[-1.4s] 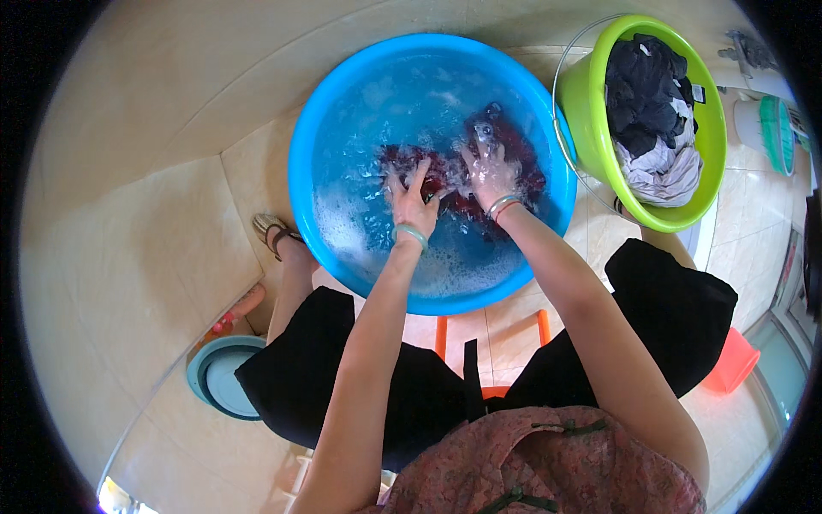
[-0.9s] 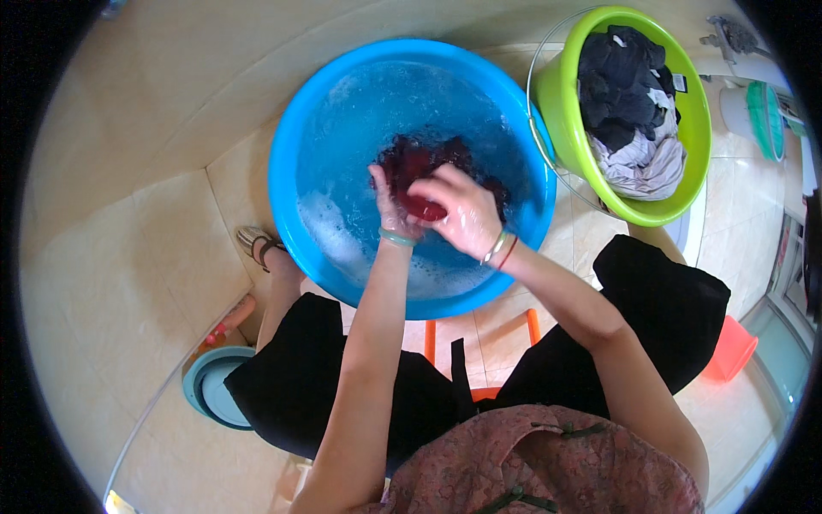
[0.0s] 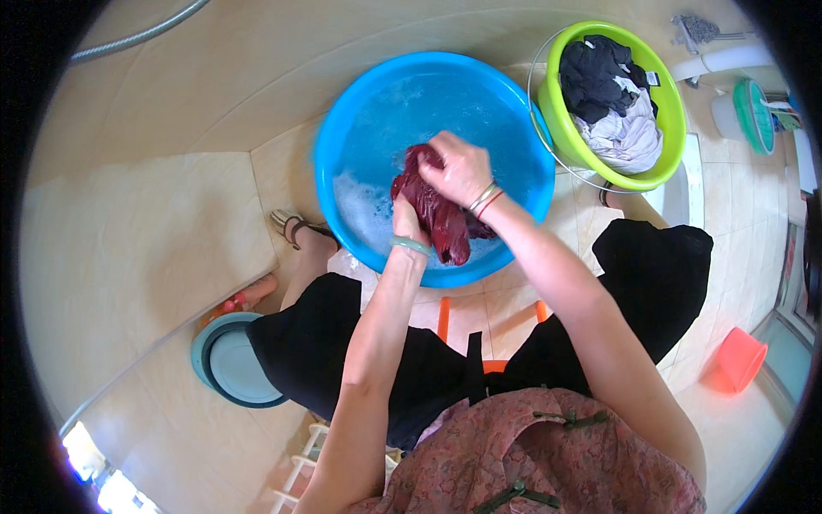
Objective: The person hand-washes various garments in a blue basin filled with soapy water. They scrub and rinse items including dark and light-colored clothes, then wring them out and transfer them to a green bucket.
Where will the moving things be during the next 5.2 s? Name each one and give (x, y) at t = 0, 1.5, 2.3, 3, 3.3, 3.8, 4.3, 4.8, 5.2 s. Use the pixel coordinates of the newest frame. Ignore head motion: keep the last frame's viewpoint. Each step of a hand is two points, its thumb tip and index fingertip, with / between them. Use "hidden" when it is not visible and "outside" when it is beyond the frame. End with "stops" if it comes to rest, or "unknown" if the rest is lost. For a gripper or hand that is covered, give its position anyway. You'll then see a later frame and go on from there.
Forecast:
dark red garment: (434, 206) (471, 177) (455, 213) (510, 483) (473, 139) (581, 133) (445, 183) (466, 181) (431, 166)
left hand: (409, 174)/(426, 166) (428, 203)/(417, 179) (412, 185)/(440, 160) (396, 162)/(379, 114) (416, 201)/(356, 165) (441, 171)/(429, 146) (430, 199)/(416, 166) (480, 256)/(450, 188) (320, 267)/(327, 194)
right hand: (419, 164)/(430, 151) (504, 146)/(500, 132) (445, 193)/(428, 146) unknown

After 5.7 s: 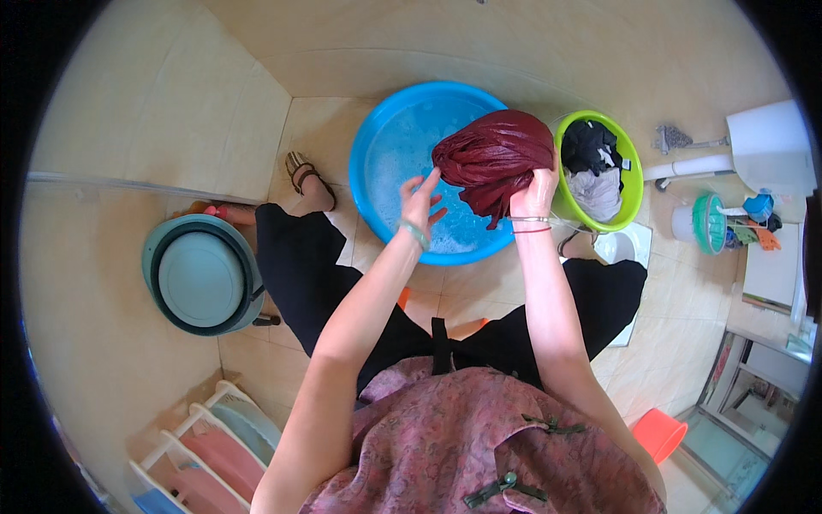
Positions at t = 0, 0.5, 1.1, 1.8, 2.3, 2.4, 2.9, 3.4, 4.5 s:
dark red garment: (497, 157) (465, 172) (478, 192) (476, 194) (480, 196) (476, 195) (489, 206) (485, 212) (486, 224)
left hand: (435, 172)/(427, 181) (436, 151)/(466, 149) (474, 172)/(481, 165) (457, 160)/(473, 157) (502, 182)/(489, 158) (491, 175)/(487, 160) (496, 181)/(505, 188) (512, 207)/(508, 185) (513, 217)/(511, 192)
right hand: (528, 150)/(543, 132) (475, 227)/(490, 192) (494, 155)/(494, 139) (481, 158)/(497, 136) (521, 135)/(486, 127) (528, 140)/(494, 124) (511, 145)/(491, 138) (468, 160)/(476, 154) (493, 160)/(477, 157)

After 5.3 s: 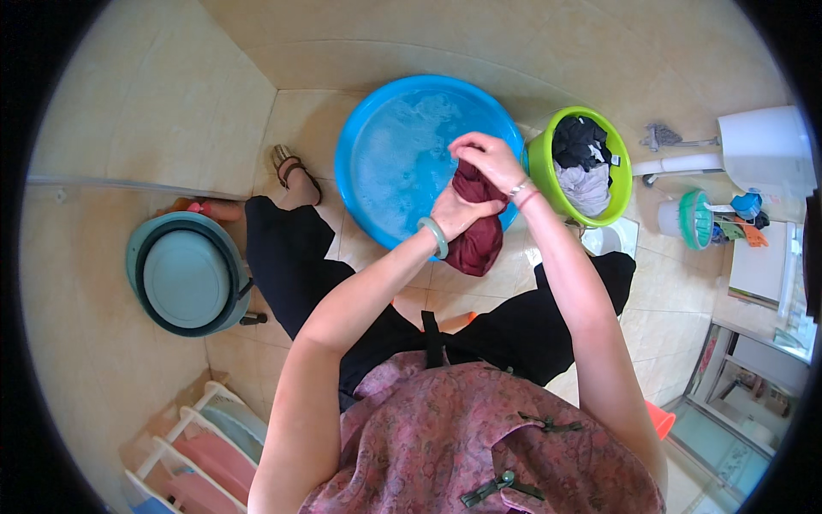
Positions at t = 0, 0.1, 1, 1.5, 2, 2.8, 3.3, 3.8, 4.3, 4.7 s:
dark red garment: (478, 216) (479, 203) (516, 154) (534, 221) (531, 230) (507, 237) (469, 180) (477, 189) (537, 198) (618, 174)
left hand: (500, 204)/(481, 174) (495, 183)/(488, 167) (534, 191)/(498, 128) (505, 219)/(526, 189) (500, 234)/(522, 236) (481, 229)/(505, 207) (477, 168)/(446, 145) (472, 207)/(450, 144) (538, 187)/(532, 162) (623, 166)/(608, 145)
right hand: (461, 150)/(453, 148) (479, 150)/(469, 137) (527, 163)/(487, 146) (504, 153)/(476, 150) (439, 157)/(449, 185) (456, 161)/(441, 182) (492, 171)/(496, 156) (495, 192)/(504, 159) (562, 200)/(571, 178) (637, 177)/(646, 168)

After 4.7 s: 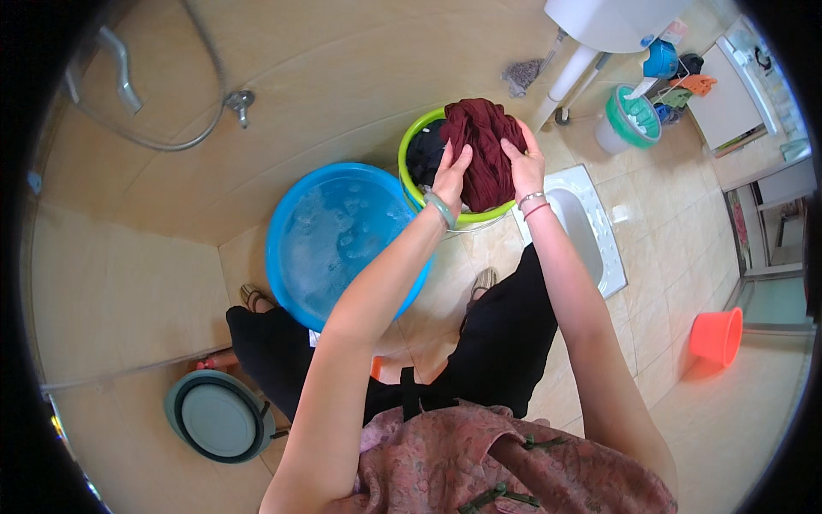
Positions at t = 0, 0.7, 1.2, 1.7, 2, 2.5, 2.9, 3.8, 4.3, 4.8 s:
left hand: (469, 146)/(456, 134) (481, 204)/(465, 171) (474, 200)/(467, 171) (475, 169)/(475, 142) (483, 158)/(489, 135) (480, 157)/(483, 139) (453, 159)/(453, 139) (386, 156)/(386, 154) (378, 162)/(368, 157) (363, 175)/(361, 165)
right hand: (500, 141)/(509, 123) (475, 175)/(486, 146) (476, 179)/(480, 154) (479, 179)/(477, 156) (482, 186)/(482, 159) (485, 183)/(485, 159) (501, 164)/(508, 153) (508, 165)/(512, 175) (503, 173)/(507, 179) (502, 177)/(508, 183)

